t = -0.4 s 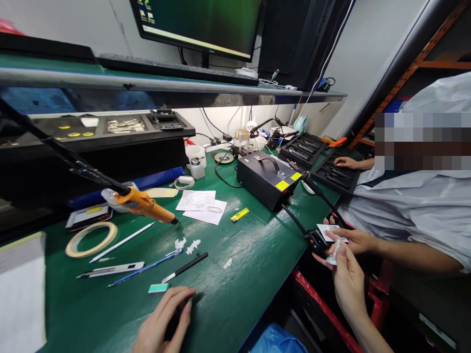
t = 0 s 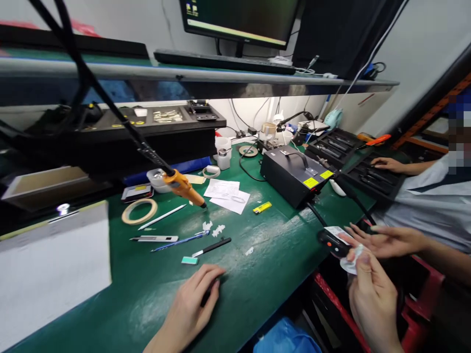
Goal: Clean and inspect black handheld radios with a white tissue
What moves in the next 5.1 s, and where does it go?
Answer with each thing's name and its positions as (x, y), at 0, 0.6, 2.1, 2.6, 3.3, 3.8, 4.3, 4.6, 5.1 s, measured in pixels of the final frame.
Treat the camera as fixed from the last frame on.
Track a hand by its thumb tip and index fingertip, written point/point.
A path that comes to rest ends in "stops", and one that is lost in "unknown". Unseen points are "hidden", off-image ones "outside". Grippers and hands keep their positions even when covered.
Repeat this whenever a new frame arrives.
white tissue: (352, 260) (211, 265) (220, 274) (230, 284) (279, 266) (280, 276) (290, 275) (289, 279) (280, 268)
black handheld radio: (333, 243) (189, 266) (180, 270) (190, 260) (250, 233) (250, 240) (259, 244) (258, 242) (247, 238)
small white paper slip: (337, 232) (209, 253) (229, 252) stops
left hand: (213, 279)/(224, 275) (197, 276)/(205, 268) (167, 278)/(199, 272) (196, 262)/(203, 253) (271, 228)/(253, 233) (267, 239)/(253, 241) (272, 241)/(261, 244) (268, 238)/(261, 241) (266, 250)/(253, 238)
right hand: (357, 251)/(339, 258) (202, 248)/(216, 271) (218, 265)/(222, 289) (227, 275)/(223, 295) (278, 255)/(269, 271) (283, 265)/(272, 282) (293, 265)/(282, 282) (290, 268)/(282, 288) (279, 257)/(273, 278)

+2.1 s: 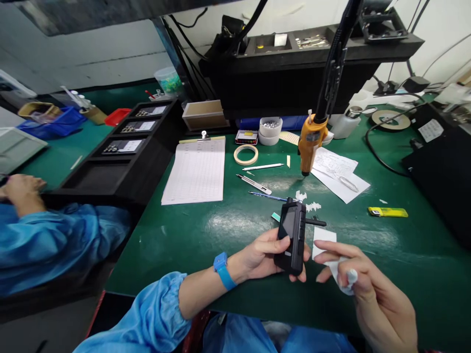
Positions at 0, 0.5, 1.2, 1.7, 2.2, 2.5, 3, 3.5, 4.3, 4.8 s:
white tissue: (344, 277) (348, 293) (444, 336) outside outside outside (450, 343) (441, 330) (418, 291) (371, 286)
black handheld radio: (291, 236) (303, 234) (416, 260) (390, 262) (395, 273) (400, 272) (392, 259) (376, 248) (359, 245) (323, 231)
left hand: (290, 241)/(301, 248) (325, 246)/(309, 232) outside/(398, 256) (454, 292)/(379, 260) (447, 295)/(386, 269) (449, 289)/(392, 268) (461, 313)/(391, 261) (432, 304)/(379, 249) (397, 300)/(368, 237) (348, 286)/(330, 226)
right hand: (353, 269)/(334, 289) (352, 285)/(328, 293) (457, 325)/(409, 322) outside/(413, 341) outside outside (464, 332)/(416, 337) (464, 324)/(422, 335) (440, 277)/(408, 301) (370, 272)/(353, 285)

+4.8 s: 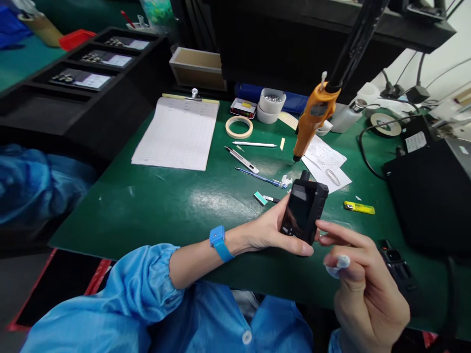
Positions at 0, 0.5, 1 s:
white tissue: (338, 266) (307, 253) (315, 221)
black handheld radio: (305, 212) (289, 199) (275, 181)
left hand: (316, 264)/(311, 209) (301, 246)/(300, 197) (288, 221)/(288, 181)
right hand: (341, 253)/(320, 264) (310, 249)/(293, 246) (323, 217)/(300, 230)

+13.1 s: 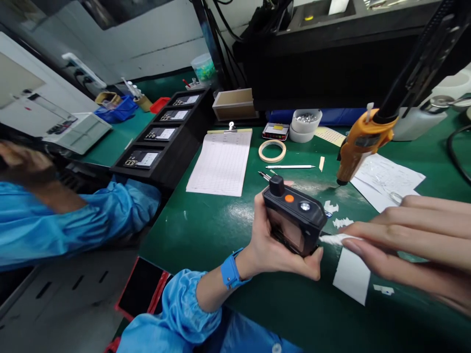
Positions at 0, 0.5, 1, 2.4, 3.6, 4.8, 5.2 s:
white tissue: hidden hidden (322, 232) (336, 194) (325, 199) (326, 209) (339, 210)
black handheld radio: (294, 217) (285, 203) (287, 199) (300, 206) (293, 202) stops
left hand: (322, 257)/(280, 185) (337, 256)/(288, 168) (333, 252)/(299, 176) (358, 284)/(321, 186) (328, 261)/(307, 196) (319, 286)/(306, 191) (333, 280)/(310, 193)

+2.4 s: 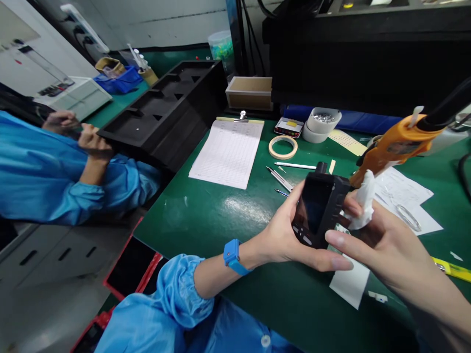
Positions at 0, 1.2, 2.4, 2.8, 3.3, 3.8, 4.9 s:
white tissue: (363, 201) (353, 205) (351, 215) (364, 218) (354, 214) (363, 217) (359, 218)
black handheld radio: (320, 209) (312, 203) (312, 203) (315, 206) (313, 204) stops
left hand: (382, 296)/(346, 191) (346, 269)/(326, 199) (337, 293)/(323, 193) (355, 289)/(330, 196) (348, 289)/(326, 192) (352, 268)/(332, 193) (355, 261)/(327, 188)
right hand: (316, 225)/(327, 211) (318, 224)/(336, 221) (304, 226)/(332, 224) (304, 229)/(344, 230) (307, 231)/(335, 224) (313, 233)/(346, 231) (315, 230)/(346, 236)

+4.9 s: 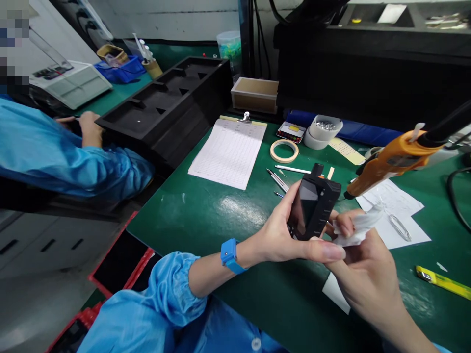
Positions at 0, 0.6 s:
white tissue: (358, 226) (351, 219)
left hand: (353, 267)/(328, 194) (357, 253)/(323, 196)
right hand: (317, 235)/(344, 242) (318, 228)/(336, 231)

